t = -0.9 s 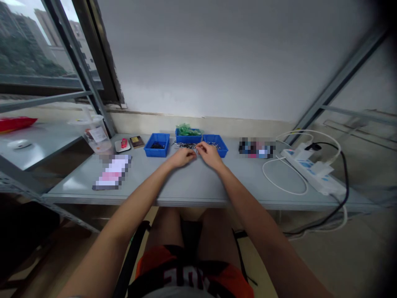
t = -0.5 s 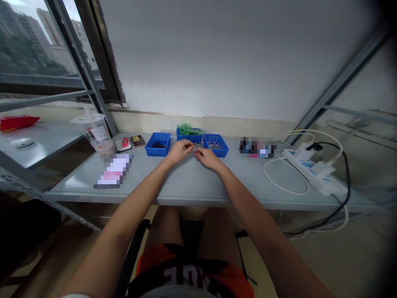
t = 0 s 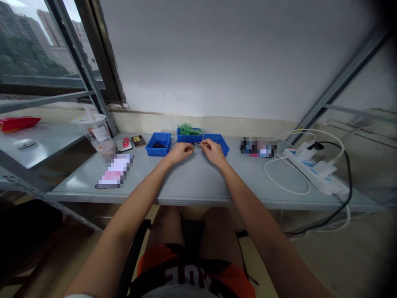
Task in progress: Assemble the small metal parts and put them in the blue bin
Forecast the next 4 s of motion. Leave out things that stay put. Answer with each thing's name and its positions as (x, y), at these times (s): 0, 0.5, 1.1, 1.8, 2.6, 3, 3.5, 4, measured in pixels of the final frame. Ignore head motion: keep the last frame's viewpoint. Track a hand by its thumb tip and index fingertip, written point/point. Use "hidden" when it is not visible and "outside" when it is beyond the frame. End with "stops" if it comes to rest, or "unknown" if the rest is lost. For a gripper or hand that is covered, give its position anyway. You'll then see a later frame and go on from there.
right hand: (201, 144)/(200, 145) (201, 147)/(200, 148) (207, 143)/(204, 143) (199, 154)/(195, 153) (196, 158)/(193, 157) (196, 151)/(194, 153) (198, 149)/(199, 152) (200, 146)/(200, 150)

